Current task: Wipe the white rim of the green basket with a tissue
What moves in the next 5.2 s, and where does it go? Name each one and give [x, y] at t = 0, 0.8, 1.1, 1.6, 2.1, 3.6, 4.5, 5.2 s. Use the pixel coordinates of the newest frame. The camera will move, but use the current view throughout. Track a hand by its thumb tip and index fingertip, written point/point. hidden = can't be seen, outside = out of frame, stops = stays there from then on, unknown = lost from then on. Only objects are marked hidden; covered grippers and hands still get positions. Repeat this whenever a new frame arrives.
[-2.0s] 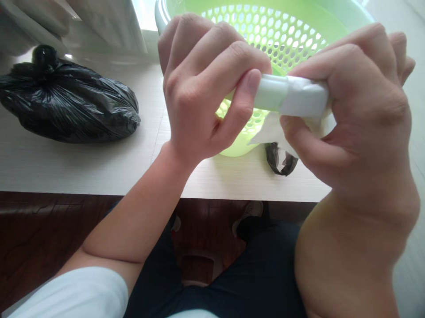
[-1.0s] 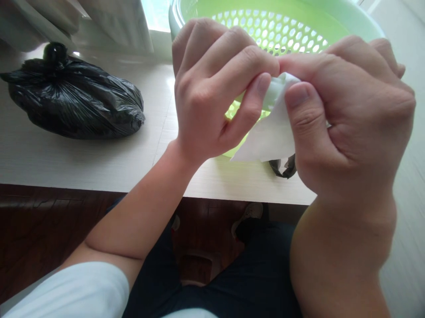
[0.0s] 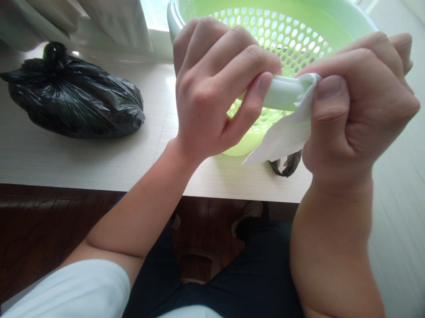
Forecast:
green perforated basket with white rim: [268, 57] [272, 59] [273, 59] [277, 59] [277, 60] [275, 64] [275, 70] [274, 70]
white tissue: [292, 122] [309, 121] [319, 109] [324, 106] [326, 104] [327, 104] [328, 101] [328, 100]
left hand: [265, 79]/[273, 83] [265, 77]/[271, 83] [259, 75]/[270, 80] [257, 73]/[270, 80] [259, 81]/[271, 82] stops
right hand: [327, 81]/[291, 95] [327, 99]/[302, 96] [294, 122]/[301, 98] [308, 118]/[301, 97] [321, 113]/[301, 94] [325, 103]/[298, 93] [329, 99]/[295, 86] [329, 98]/[294, 80]

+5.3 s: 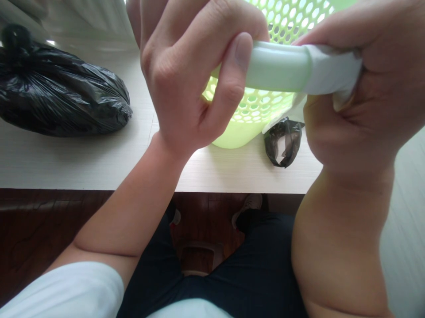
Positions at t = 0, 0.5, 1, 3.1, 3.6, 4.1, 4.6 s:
white tissue: [329, 76] [320, 85] [319, 85] hidden [318, 86] [319, 84] [321, 83]
left hand: [234, 45]/[253, 50] [236, 45]/[255, 52] [245, 52]/[259, 53] [244, 42]/[256, 49] [268, 55]/[259, 48] [277, 58]/[256, 48] [263, 48]/[256, 48]
right hand: [332, 72]/[289, 51] [295, 88]/[286, 64] [288, 97]/[287, 59] unknown

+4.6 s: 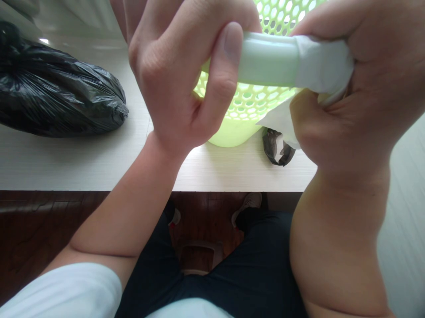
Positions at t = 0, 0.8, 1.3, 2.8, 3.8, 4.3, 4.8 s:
green perforated basket with white rim: [250, 30] [250, 31] [250, 33] [250, 13] [249, 20] outside outside
white tissue: [317, 78] [321, 77] [324, 76] [321, 78] [318, 75] [298, 80] [276, 82]
left hand: [253, 39]/[249, 42] [229, 37]/[248, 38] [230, 35]/[250, 40] [221, 34]/[238, 44] [218, 14]/[227, 44] outside/[231, 33] [252, 48]/[266, 41]
right hand: [315, 87]/[287, 59] [334, 60]/[288, 36] [327, 71]/[288, 33] [324, 83]/[293, 60] [322, 83]/[293, 65] [299, 92]/[282, 60] [278, 89]/[272, 50]

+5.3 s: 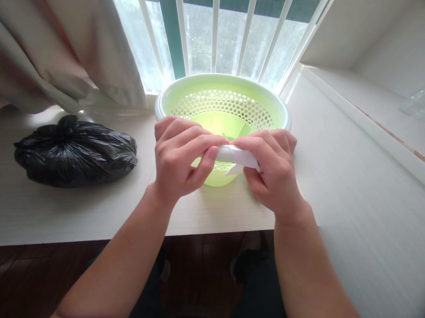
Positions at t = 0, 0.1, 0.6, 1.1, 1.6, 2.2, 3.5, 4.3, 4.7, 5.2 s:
white tissue: [242, 160] [243, 160] [246, 159] [248, 159] [250, 158] [249, 157] [256, 157] [259, 156] [252, 156] [237, 162]
left hand: [216, 149]/[226, 148] [216, 148]/[226, 148] [216, 150]/[229, 146] [216, 150]/[229, 145] [216, 150]/[229, 146] [217, 152]/[229, 144] [216, 151]/[230, 145] [214, 151]/[227, 143] [206, 137]/[221, 139] [231, 150]/[238, 124]
right hand: [249, 159]/[233, 149] [249, 159]/[234, 148] [252, 158]/[235, 148] [253, 156]/[237, 148] [255, 156]/[238, 148] [256, 153]/[239, 147] [259, 149]/[244, 147] [261, 150]/[248, 147] [257, 154]/[240, 150] [243, 153]/[225, 152]

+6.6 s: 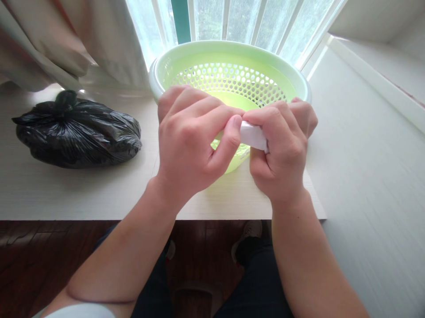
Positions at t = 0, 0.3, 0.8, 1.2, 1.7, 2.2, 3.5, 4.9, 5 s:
white tissue: [254, 136] [256, 135] [262, 136] [259, 140] [258, 139] [259, 138] [271, 138] stops
left hand: [239, 118]/[239, 132] [241, 120]/[237, 130] [251, 125]/[237, 132] [247, 127]/[238, 129] [241, 120]/[234, 132] [236, 121]/[236, 132] [236, 120]/[232, 129] [237, 119]/[232, 125] [235, 116]/[236, 123]
right hand: [260, 130]/[242, 127] [262, 131]/[245, 130] [262, 133]/[248, 133] [257, 134]/[239, 132] [261, 140]/[242, 132] [257, 134]/[242, 129] [271, 131]/[253, 127] [274, 132]/[255, 129] [277, 133]/[256, 129]

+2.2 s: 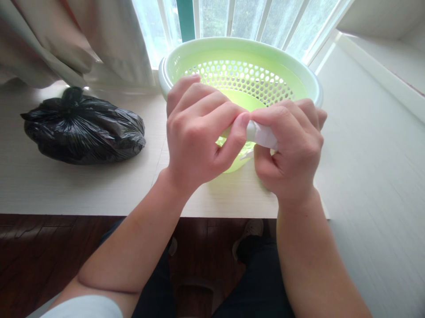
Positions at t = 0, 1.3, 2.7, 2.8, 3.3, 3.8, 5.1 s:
white tissue: [266, 136] [278, 136] [281, 136] [281, 136] [281, 134] [271, 134] [270, 135]
left hand: [244, 118]/[242, 129] [244, 117]/[238, 127] [245, 116]/[238, 123] [244, 113]/[243, 120] [251, 114]/[254, 120] [253, 120]/[261, 115] [246, 125]/[250, 121]
right hand: [264, 132]/[249, 126] [278, 129]/[259, 125] [281, 130]/[262, 127] [283, 131]/[263, 126] [281, 130]/[264, 129] [276, 129]/[257, 131] [272, 133]/[251, 124]

